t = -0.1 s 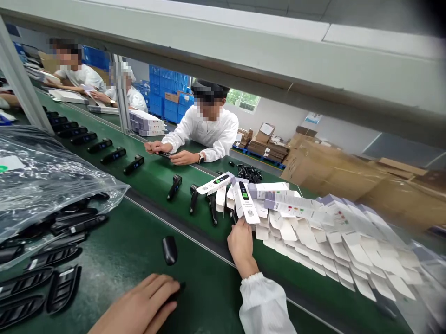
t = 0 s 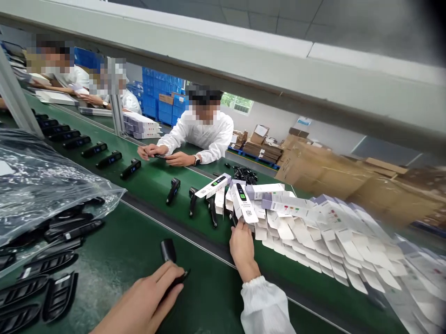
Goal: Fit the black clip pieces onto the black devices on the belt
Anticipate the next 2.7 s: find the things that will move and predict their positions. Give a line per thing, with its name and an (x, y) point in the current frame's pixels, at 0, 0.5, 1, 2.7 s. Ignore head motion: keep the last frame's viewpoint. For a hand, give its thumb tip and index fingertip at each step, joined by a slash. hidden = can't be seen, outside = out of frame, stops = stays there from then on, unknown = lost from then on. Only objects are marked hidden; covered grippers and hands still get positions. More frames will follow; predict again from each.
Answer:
black clip piece: (179, 279) (200, 276) (229, 220) hidden
left hand: (180, 288)/(191, 276) (198, 280)/(197, 279) (162, 266)/(177, 258) unknown
right hand: (237, 230)/(241, 223) (201, 276)/(197, 258) (231, 227)/(231, 225) (236, 237)/(240, 227)

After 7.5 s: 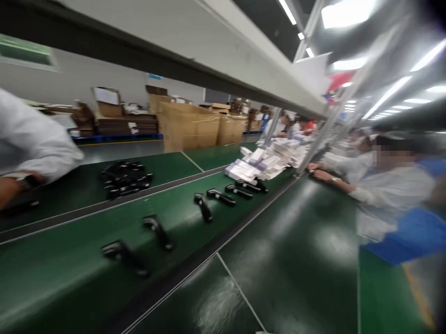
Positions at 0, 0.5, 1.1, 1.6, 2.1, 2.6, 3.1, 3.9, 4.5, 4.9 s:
black clip piece: hidden hidden hidden hidden hidden hidden hidden (168, 275) (183, 234) (185, 227)

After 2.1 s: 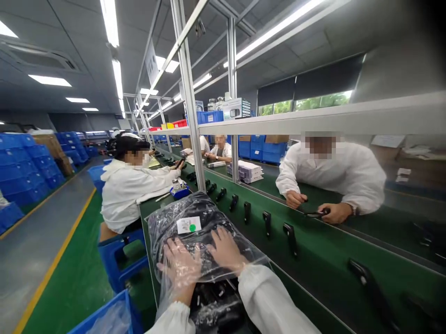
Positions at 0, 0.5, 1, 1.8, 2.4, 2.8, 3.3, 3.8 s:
pile of black clip pieces: (208, 283) (206, 275) (283, 317) outside stops
left hand: (192, 247)/(176, 240) (198, 237)/(185, 233) unknown
right hand: (208, 246)/(213, 232) (205, 225)/(209, 219) (269, 270)/(260, 252) unknown

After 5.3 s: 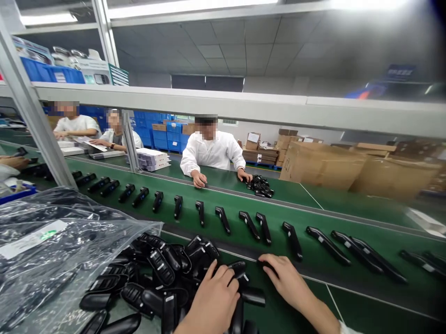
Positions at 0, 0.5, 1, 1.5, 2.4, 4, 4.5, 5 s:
black clip piece: (264, 263) (265, 231) (266, 223) (276, 224) hidden hidden hidden hidden
left hand: (239, 294)/(243, 290) (239, 289)/(245, 293) (231, 265)/(232, 265) (239, 259)/(236, 271) (240, 286)/(243, 272) (244, 288)/(249, 284) unknown
right hand: (269, 269)/(261, 265) (268, 236)/(263, 224) (267, 228)/(267, 217) (275, 225)/(281, 224) (279, 232)/(274, 228) unknown

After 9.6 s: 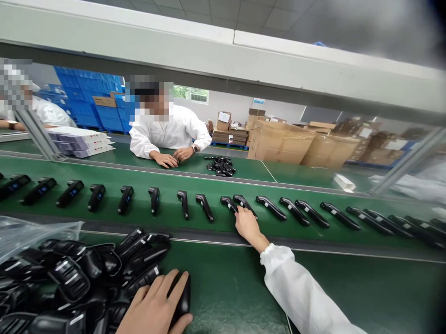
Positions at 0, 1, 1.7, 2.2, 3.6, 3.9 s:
black clip piece: (182, 297) (233, 215) hidden hidden hidden hidden
black clip piece: hidden (153, 261) (163, 254) (199, 221) hidden hidden
black clip piece: hidden hidden hidden hidden (193, 216) (205, 210)
left hand: (180, 308)/(189, 277) (142, 274)/(149, 255) (156, 263)/(162, 250) (150, 260)/(162, 247) (168, 244)/(172, 225) (151, 248)/(163, 237)
right hand: (237, 214)/(237, 207) (231, 217)/(227, 210) (198, 230)/(197, 220) (195, 225)/(194, 223) (191, 214)/(188, 211) (208, 216)/(207, 204)

